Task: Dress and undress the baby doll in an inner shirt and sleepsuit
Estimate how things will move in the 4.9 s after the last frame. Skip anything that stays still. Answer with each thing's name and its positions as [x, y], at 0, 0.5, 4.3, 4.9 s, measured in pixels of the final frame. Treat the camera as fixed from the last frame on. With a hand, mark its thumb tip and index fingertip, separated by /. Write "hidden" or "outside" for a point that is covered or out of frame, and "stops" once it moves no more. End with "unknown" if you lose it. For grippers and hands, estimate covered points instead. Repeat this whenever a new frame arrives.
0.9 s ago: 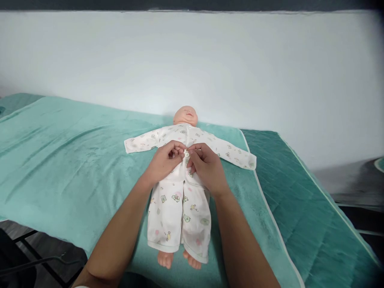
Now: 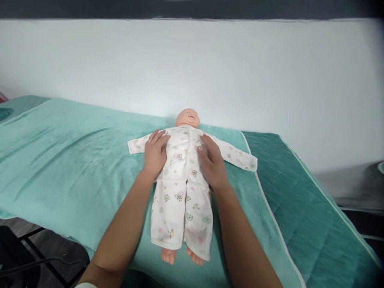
white sleepsuit with teal print: hidden hidden [106, 277] [260, 195]
left hand: [162, 145]/[172, 139] [136, 149]/[141, 136] outside [166, 247]/[167, 218]
right hand: [200, 149]/[200, 138] [231, 163]/[239, 155] unknown

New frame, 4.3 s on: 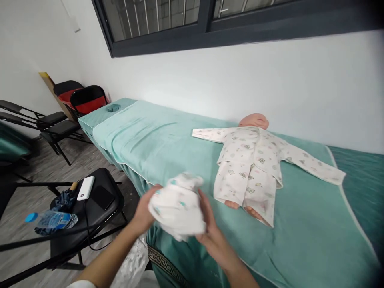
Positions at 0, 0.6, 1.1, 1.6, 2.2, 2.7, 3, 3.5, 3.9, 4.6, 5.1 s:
white sleepsuit with teal print: [178, 208] [351, 202] [362, 221] outside stops
left hand: [164, 203]/[163, 193] [244, 187]/[248, 169] [251, 133]/[256, 128] [260, 128]/[264, 125] [260, 128]/[263, 125] [260, 128]/[265, 125] [260, 128]/[267, 125] [257, 135]/[263, 133] [257, 134]/[265, 132] stops

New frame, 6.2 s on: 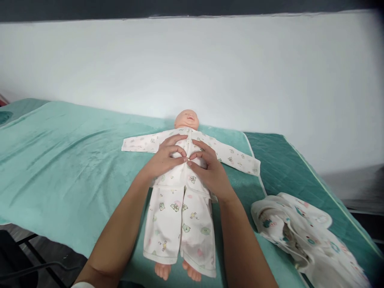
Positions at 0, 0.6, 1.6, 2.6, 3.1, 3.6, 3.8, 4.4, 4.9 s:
white printed baby shirt: [187, 156] [187, 155] [189, 154] [202, 146] [216, 154] [217, 172] [218, 173] [228, 154] [215, 145]
left hand: [188, 157]/[187, 161] [187, 157]/[186, 161] [191, 160]/[189, 161] [163, 136]/[170, 132] [153, 137]/[159, 136] [153, 137]/[159, 135] [153, 137]/[159, 136] [154, 136]/[159, 135] [152, 135]/[154, 136]
right hand: [189, 161]/[191, 161] [189, 160]/[191, 160] [190, 156]/[191, 161] [206, 138]/[203, 132] [216, 137]/[217, 129] [204, 149]/[197, 135] [208, 147]/[203, 140] [196, 138]/[184, 130] [158, 140]/[156, 140]

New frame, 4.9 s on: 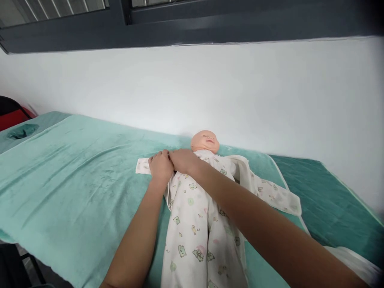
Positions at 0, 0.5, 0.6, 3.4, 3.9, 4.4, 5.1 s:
baby doll: [205, 142] [215, 143] [224, 143] [208, 141] stops
white printed baby shirt: [243, 176] [173, 185] [173, 186] [290, 197] stops
left hand: [168, 156]/[170, 156] [164, 156]/[169, 152] [163, 158]/[169, 152] [162, 162]/[165, 157] [170, 165]/[180, 151] [175, 160]/[187, 146] [213, 167]/[216, 169]
right hand: [174, 162]/[172, 161] [182, 159]/[181, 157] [189, 155]/[187, 153] unknown

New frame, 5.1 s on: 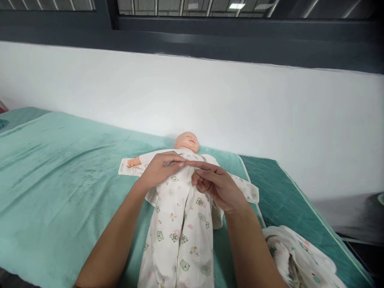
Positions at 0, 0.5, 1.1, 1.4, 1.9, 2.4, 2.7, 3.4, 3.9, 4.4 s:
baby doll: [187, 142] [187, 142] [187, 142] [187, 142] [187, 142] [187, 142] [185, 141] [184, 141] [177, 138] [172, 136]
white printed baby shirt: [238, 185] [238, 185] [238, 185] [238, 185] [216, 181] [217, 181] [217, 188] [217, 190] [217, 192] [215, 192]
left hand: [186, 163]/[189, 166] [186, 165]/[189, 166] [185, 165]/[188, 167] [184, 164]/[185, 168] [193, 167]/[195, 171] [212, 173]/[206, 173] [212, 175]/[212, 171] [214, 177]/[215, 175] [208, 168]/[210, 166] [205, 163]/[209, 159]
right hand: [196, 170]/[186, 163] [196, 169]/[186, 163] [195, 169]/[185, 164] [192, 170]/[182, 164] [214, 171]/[216, 161] [226, 172]/[222, 163] [222, 170]/[219, 170] [226, 170]/[227, 172] [235, 172]/[233, 171] [235, 173]/[234, 175]

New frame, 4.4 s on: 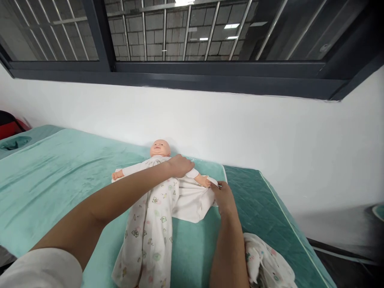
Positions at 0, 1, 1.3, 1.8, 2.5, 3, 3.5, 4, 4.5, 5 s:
baby doll: [160, 149] [167, 158] stops
white printed baby pants: [149, 226] [149, 226] [152, 216] [149, 225] [149, 236] [147, 240] [147, 240] [150, 223] stops
left hand: [184, 173]/[188, 169] [156, 169]/[159, 166] [155, 172]/[155, 165] [158, 176]/[155, 177] [156, 177]/[148, 185] [138, 195]/[130, 205] [142, 196]/[141, 194] [148, 181]/[147, 181] [145, 195]/[140, 203] [144, 197]/[137, 204]
right hand: [212, 182]/[213, 184] [183, 183]/[178, 170] [172, 177]/[173, 169] [158, 186]/[163, 172] [170, 208]/[177, 218] [167, 202]/[176, 211] [163, 221]/[173, 230] [162, 205]/[169, 204] [168, 198]/[173, 201] [163, 205]/[175, 215]

